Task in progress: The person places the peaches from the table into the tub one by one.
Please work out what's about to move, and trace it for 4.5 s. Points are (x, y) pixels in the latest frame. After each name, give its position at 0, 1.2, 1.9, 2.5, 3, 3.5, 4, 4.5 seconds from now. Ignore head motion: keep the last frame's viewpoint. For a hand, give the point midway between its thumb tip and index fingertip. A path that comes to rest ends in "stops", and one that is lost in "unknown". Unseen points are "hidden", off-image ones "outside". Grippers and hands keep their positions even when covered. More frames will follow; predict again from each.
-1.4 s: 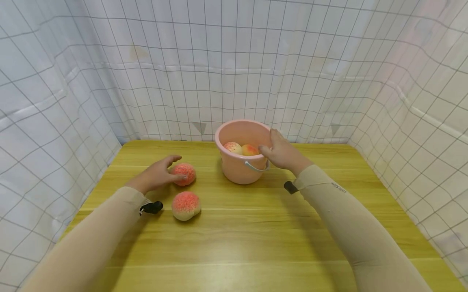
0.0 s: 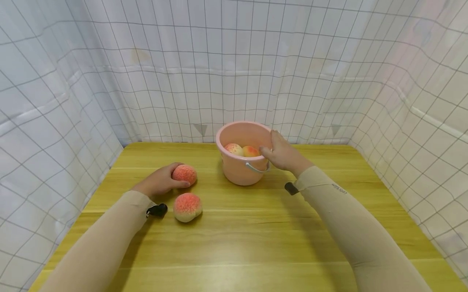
reddish-pink peach: (184, 176) (185, 169) (185, 148) (190, 136) (196, 130) (206, 127) (216, 126) (226, 126)
left hand: (183, 176) (184, 168) (182, 147) (189, 135) (196, 130) (205, 127) (215, 127) (225, 126)

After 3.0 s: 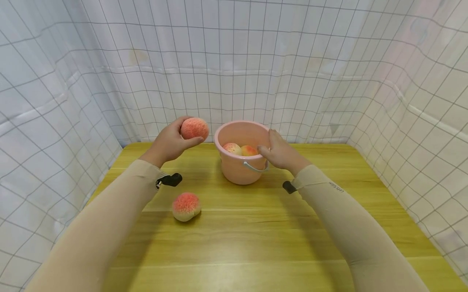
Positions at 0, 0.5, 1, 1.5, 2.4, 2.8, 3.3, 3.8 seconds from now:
reddish-pink peach: (195, 130) (204, 127) (214, 126) (225, 126) (235, 127) stops
left hand: (194, 130) (203, 126) (213, 126) (223, 125) (232, 127) stops

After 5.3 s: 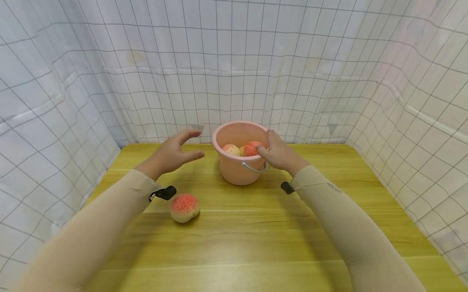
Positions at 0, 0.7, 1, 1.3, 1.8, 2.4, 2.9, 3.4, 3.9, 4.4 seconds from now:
left hand: (197, 142) (188, 183) (184, 197) (185, 204) (184, 208) (184, 209) (185, 210) (184, 210) (185, 210) (188, 208)

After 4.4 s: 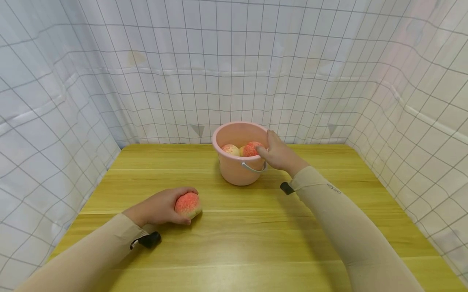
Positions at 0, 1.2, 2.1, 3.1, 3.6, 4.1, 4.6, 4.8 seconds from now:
red and yellow-green peach: (188, 205) (194, 175) (207, 139) (226, 125) (230, 125) stops
left hand: (188, 208) (196, 177) (208, 141) (225, 126) (229, 126) stops

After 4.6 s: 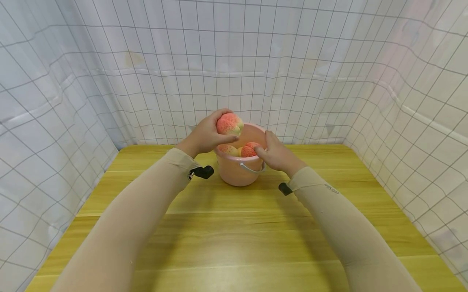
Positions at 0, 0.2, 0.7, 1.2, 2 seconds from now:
red and yellow-green peach: (230, 126) (230, 126) (231, 129) (235, 150) (235, 150)
left hand: (229, 127) (229, 126) (230, 125) (227, 121) (215, 128)

